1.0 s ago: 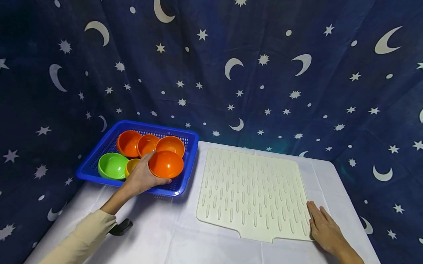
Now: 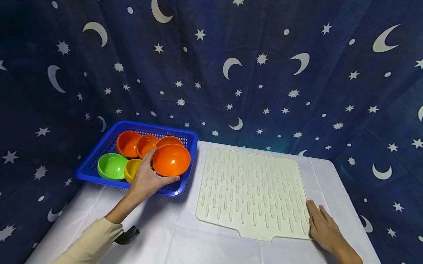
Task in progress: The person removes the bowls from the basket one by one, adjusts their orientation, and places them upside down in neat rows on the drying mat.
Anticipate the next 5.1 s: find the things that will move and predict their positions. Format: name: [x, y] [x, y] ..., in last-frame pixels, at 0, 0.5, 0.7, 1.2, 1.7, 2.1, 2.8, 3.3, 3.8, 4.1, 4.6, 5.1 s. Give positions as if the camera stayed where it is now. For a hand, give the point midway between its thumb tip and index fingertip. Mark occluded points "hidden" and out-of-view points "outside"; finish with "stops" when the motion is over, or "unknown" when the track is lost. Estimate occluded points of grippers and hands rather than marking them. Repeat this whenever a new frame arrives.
orange plastic bowl: [171, 161] [178, 157] [183, 156] [191, 158] [202, 162] [209, 164] [220, 166] [229, 167] [235, 170] [242, 171] [248, 172] [254, 177]
left hand: [168, 162] [176, 158] [180, 157] [188, 159] [201, 163] [207, 165] [218, 167] [227, 168] [234, 170] [240, 171] [246, 172] [253, 178]
right hand: [311, 210] [312, 211] [311, 210] [311, 210] [310, 210] [310, 211] [311, 211] [312, 211] [311, 210] [310, 208] [292, 184] [271, 176]

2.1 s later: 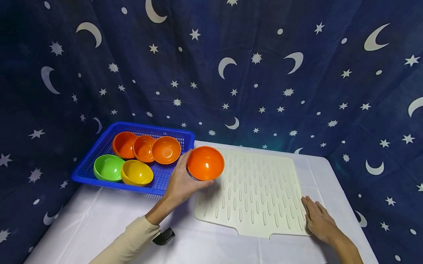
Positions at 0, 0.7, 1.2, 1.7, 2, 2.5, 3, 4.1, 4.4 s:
orange plastic bowl: [206, 164] [217, 165] [226, 166] [232, 169] [239, 169] [244, 171] [251, 176] [258, 178] [257, 176]
left hand: [204, 164] [215, 166] [224, 167] [231, 169] [237, 170] [243, 171] [250, 176] [252, 178] [254, 170]
right hand: [306, 207] [307, 207] [308, 207] [307, 207] [306, 205] [288, 181] [267, 174] [265, 172] [268, 170]

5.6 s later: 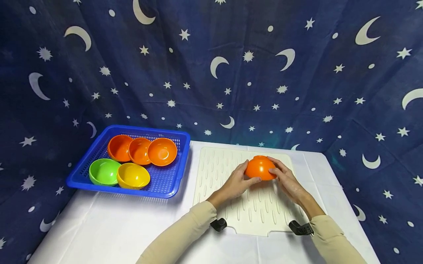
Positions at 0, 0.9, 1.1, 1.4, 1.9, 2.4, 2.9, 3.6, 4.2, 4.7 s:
orange plastic bowl: [261, 168] [271, 167] [273, 168] [274, 167] [277, 165] stops
left hand: [256, 168] [269, 166] [271, 167] [272, 167] [273, 168] [277, 173] [279, 178] [274, 179] [266, 176] [239, 175]
right hand: [270, 164] [284, 165] [287, 166] [288, 168] [291, 166] [290, 167] [289, 170] [296, 174] [300, 186] [299, 191]

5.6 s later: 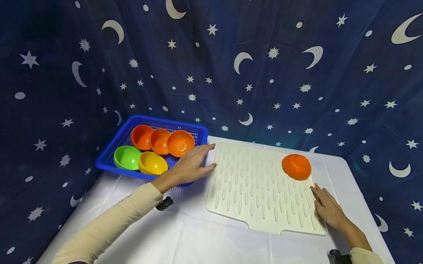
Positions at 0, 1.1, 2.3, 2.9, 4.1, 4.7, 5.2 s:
yellow plastic bowl: [153, 164] [153, 164] [156, 162] [156, 161] [171, 155] [186, 151] [200, 152]
left hand: [217, 155] [171, 148] [153, 165] [154, 162] [169, 157] [183, 153] [197, 155]
right hand: [316, 194] [316, 193] [316, 195] [316, 194] [316, 195] [316, 195] [323, 190]

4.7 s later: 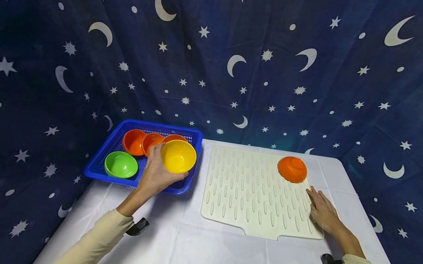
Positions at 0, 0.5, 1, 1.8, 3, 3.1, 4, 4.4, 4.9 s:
yellow plastic bowl: [178, 157] [193, 158] [210, 166] [227, 177] [240, 181] [242, 180] [247, 170] [251, 168] [254, 165]
left hand: [176, 159] [191, 160] [209, 168] [226, 177] [240, 189] [240, 187] [245, 176] [247, 168] [249, 165]
right hand: [312, 197] [319, 193] [297, 186] [261, 188] [249, 181] [250, 180] [257, 174] [260, 172] [264, 169]

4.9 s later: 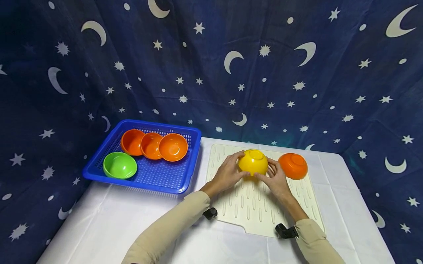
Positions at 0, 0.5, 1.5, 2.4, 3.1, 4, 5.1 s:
left hand: [249, 163] [251, 163] [256, 167] [250, 165] [233, 168] [204, 159] [174, 146]
right hand: [263, 166] [265, 164] [272, 166] [274, 172] [301, 196] [317, 201] [317, 204]

